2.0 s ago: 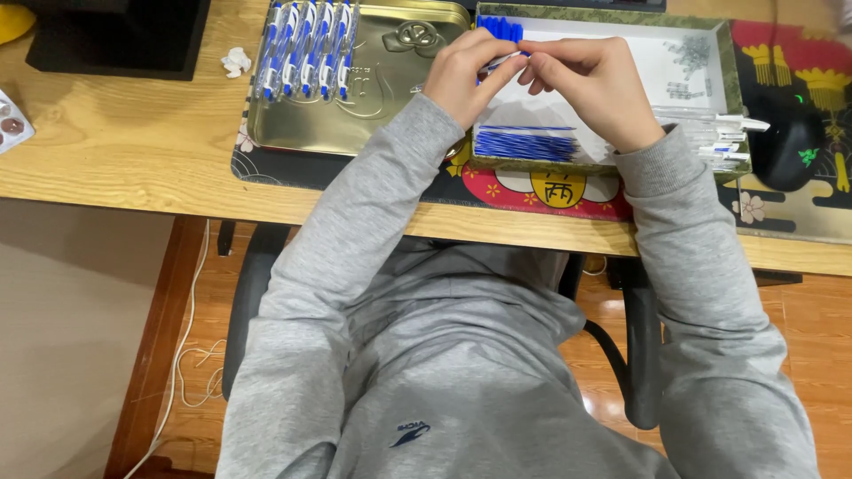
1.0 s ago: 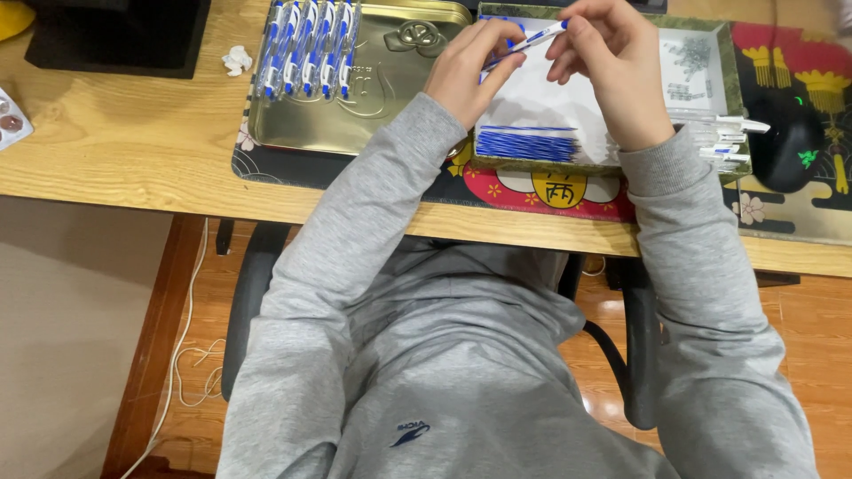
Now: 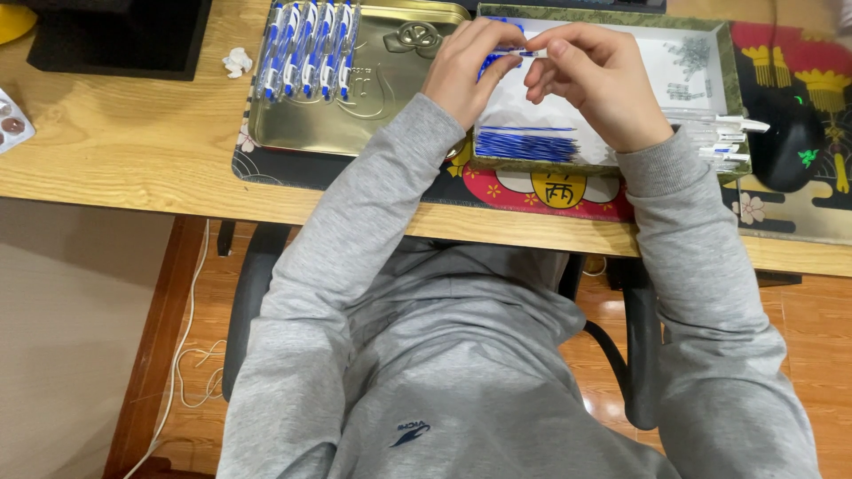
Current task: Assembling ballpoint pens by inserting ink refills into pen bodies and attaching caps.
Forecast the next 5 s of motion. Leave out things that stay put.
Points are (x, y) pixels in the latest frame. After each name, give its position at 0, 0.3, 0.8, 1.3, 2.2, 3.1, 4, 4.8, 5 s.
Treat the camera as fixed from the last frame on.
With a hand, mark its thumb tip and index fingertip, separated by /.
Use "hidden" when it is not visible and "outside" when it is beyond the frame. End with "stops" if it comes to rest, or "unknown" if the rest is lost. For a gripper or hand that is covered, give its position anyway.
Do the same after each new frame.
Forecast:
blue and white ballpoint pen: (511, 52) (516, 47) (516, 47) (520, 50) (521, 57) (457, 29) (407, 32) (360, 29) (360, 25)
left hand: (515, 56)/(520, 46) (517, 52)/(525, 37) (512, 51)/(525, 40) (517, 56)/(523, 44) (523, 60)/(528, 49) (452, 42)/(453, 32) (395, 82)/(404, 60) (370, 65)/(371, 52) (375, 58)/(369, 42)
right hand: (551, 43)/(528, 45) (577, 14)/(547, 6) (581, 11)/(549, 8) (569, 20)/(526, 41) (576, 18)/(529, 50) (591, 7)/outside (563, 29)/(543, 17) (529, 105)/(533, 103) (531, 118)/(533, 113)

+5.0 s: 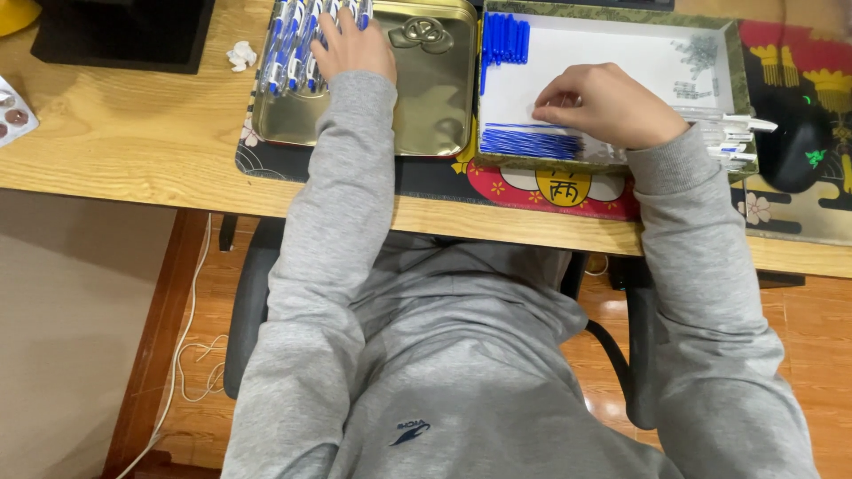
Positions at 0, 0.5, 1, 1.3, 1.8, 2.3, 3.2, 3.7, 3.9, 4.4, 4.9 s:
blue and white ballpoint pen: (365, 20) hidden hidden hidden (363, 48) stops
clear pen barrel with white clip: hidden (662, 108) (649, 107) (679, 59) (538, 56) (511, 38) (508, 52) (507, 61) stops
left hand: (379, 54)/(373, 37) (381, 50)/(366, 26) (390, 49)/(368, 17) (410, 35)/(393, 4) (530, 61)/(538, 37) (513, 46)/(517, 26) (511, 56)/(514, 40) (513, 65)/(505, 57) (515, 66)/(510, 58) stops
right hand: (536, 116)/(538, 111) (638, 90)/(647, 83) (642, 107)/(644, 101) (662, 46)/(669, 46) (566, 66)/(573, 44) (664, 69)/(678, 89) (679, 71)/(675, 60) (557, 65)/(554, 58) (548, 70)/(544, 65) (565, 47)/(563, 41) (564, 48)/(563, 41)

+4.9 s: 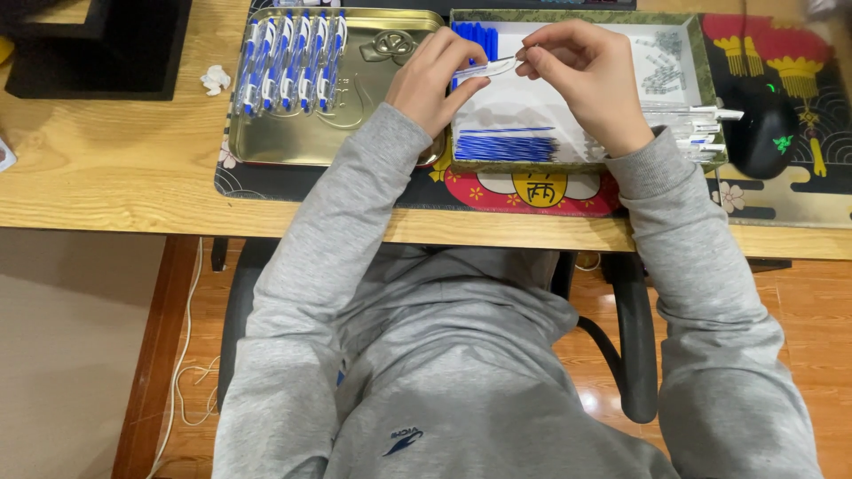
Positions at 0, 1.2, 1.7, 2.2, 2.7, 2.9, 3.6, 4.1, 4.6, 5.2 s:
clear pen barrel with white clip: (474, 72) (471, 59) (463, 59) (462, 57) (454, 41) (455, 41) (479, 69) (467, 83) (456, 64) (464, 68)
thin blue ink refill: (507, 129) (504, 142) (508, 107) (516, 76) (515, 70) (516, 71) (579, 26) (566, 52) (546, 31) (496, 59)
left hand: (484, 76)/(481, 65) (479, 61)/(479, 54) (479, 67)/(475, 51) (475, 61)/(470, 58) (467, 44)/(466, 42) (469, 45)/(465, 40) (477, 75)/(504, 52) (494, 80)/(492, 81) (478, 58)/(480, 58) (485, 67)/(482, 57)
right hand: (526, 51)/(524, 44) (508, 147)/(511, 146) (514, 103)/(515, 108) (522, 78)/(524, 78) (516, 82)/(516, 78) (517, 83)/(515, 81) (536, 44)/(530, 43) (512, 73)/(506, 68) (580, 9)/(557, 21) (501, 80)/(486, 59)

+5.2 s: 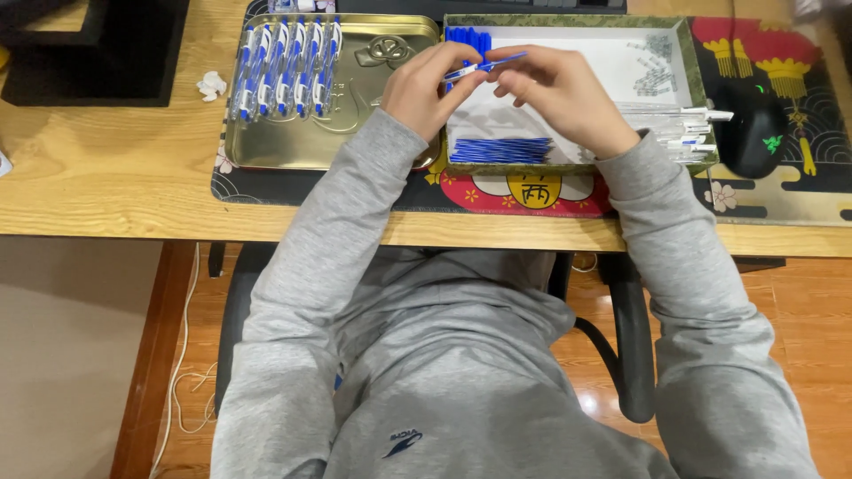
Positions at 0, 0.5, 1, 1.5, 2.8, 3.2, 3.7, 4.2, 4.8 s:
blue pen plunger cap: hidden hidden hidden hidden hidden (472, 89) (508, 49) (498, 45) (495, 44)
right hand: (494, 85)/(480, 64) (454, 99)/(464, 110) (460, 107)/(452, 102) (454, 82)/(450, 84) (457, 119)/(447, 103) (481, 90)/(475, 69) (495, 51)/(499, 32) (500, 41)/(509, 27) (496, 42)/(505, 31)

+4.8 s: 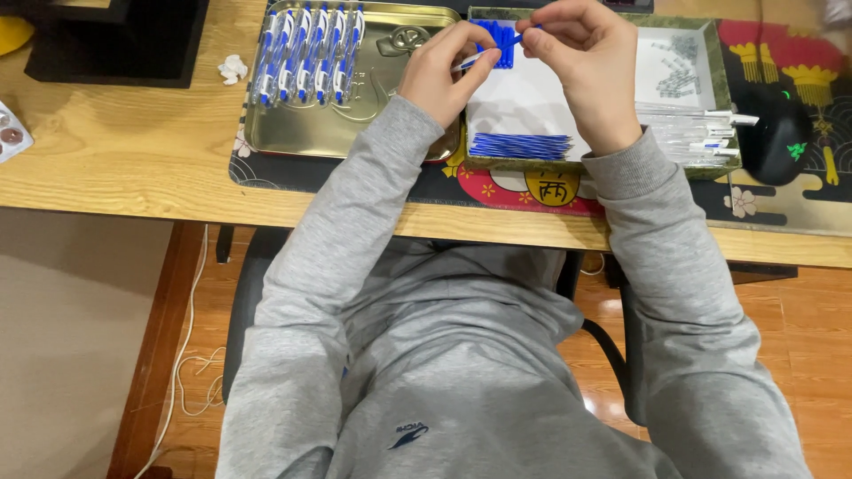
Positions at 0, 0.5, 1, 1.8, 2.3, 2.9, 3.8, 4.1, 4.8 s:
clear pen barrel with white clip: (465, 64) (462, 57) (463, 66) (466, 65) (468, 66) (471, 65) (502, 66) (511, 66) (438, 27)
blue pen plunger cap: (522, 36) (513, 32) (502, 46) (497, 51) (496, 52) hidden hidden hidden hidden
left hand: (494, 53)/(490, 55) (491, 46)/(490, 43) (495, 52)/(497, 50) (496, 57)/(497, 53) (495, 58)/(497, 55) (496, 59)/(495, 54) (505, 72)/(522, 58) (495, 69)/(518, 46) (444, 21)/(436, 23)
right hand: (523, 34)/(532, 23) (531, 25)/(533, 22) (503, 51)/(507, 46) (496, 56)/(502, 55) (497, 58)/(502, 56) (495, 61)/(496, 60) (495, 53)/outside (554, 10)/outside (542, 23)/outside

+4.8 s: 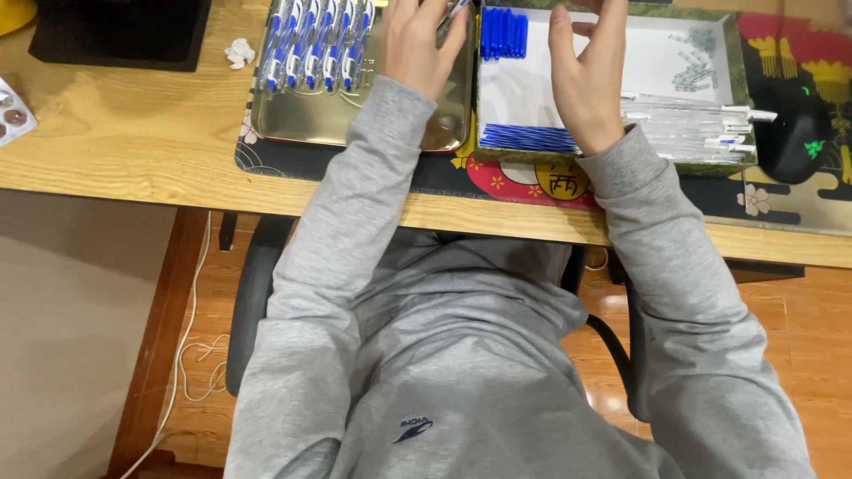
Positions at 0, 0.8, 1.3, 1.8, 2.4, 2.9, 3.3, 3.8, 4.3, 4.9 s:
clear pen barrel with white clip: (450, 13) (423, 52) (400, 27) hidden hidden (379, 41) stops
clear pen barrel with white clip: hidden hidden hidden hidden (634, 96) (630, 11) (539, 65) (521, 63) (518, 64) (511, 72)
left hand: (454, 8)/(446, 10) (400, 64)/(407, 53) (377, 78)/(384, 47) (370, 64)/(374, 58) (389, 42)/(373, 43) (500, 65)/(508, 37) (529, 63)/(527, 54) (521, 69)/(517, 61) (513, 71)/(510, 68) (507, 77)/(511, 71)
right hand: (558, 10)/outside (541, 25)/outside (603, 31)/(600, 37) (637, 92)/(636, 90) (627, 96)/(630, 92) (604, 21)/(606, 6) (556, 67)/(558, 41) (650, 59)/(667, 95) (634, 66)/(657, 107) (635, 64)/(645, 85)

